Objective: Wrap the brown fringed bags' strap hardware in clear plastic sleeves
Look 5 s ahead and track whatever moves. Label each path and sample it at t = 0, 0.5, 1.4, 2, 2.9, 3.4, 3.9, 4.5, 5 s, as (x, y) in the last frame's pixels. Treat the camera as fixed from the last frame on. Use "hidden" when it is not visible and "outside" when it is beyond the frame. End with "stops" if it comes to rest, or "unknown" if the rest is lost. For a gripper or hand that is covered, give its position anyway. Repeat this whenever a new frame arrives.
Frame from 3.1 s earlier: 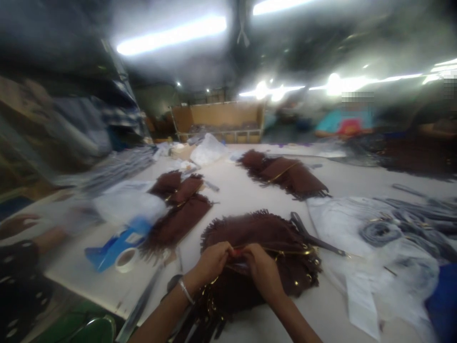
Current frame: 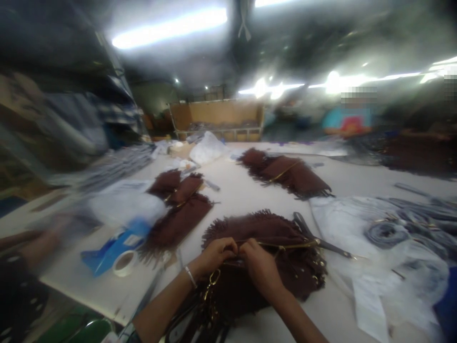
brown fringed bag with gold hardware: (261, 259) (261, 260) (261, 260) (262, 258) hidden hidden (285, 258) (270, 259) (263, 257)
coiled strap in clear plastic sleeve: (386, 233) (386, 233) (386, 233) (386, 233) (386, 233) (389, 232) (317, 215) (233, 243) (232, 249)

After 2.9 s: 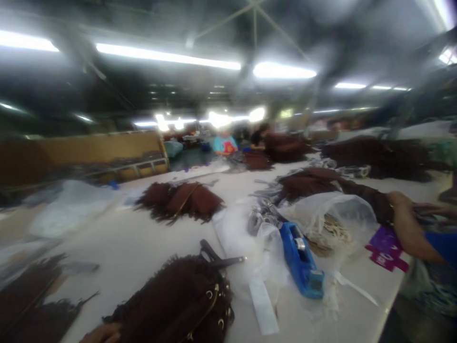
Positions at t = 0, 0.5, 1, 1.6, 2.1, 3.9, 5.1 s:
brown fringed bag with gold hardware: hidden hidden (184, 326) outside outside stops
coiled strap in clear plastic sleeve: (258, 222) (256, 220) (200, 246) outside outside outside outside

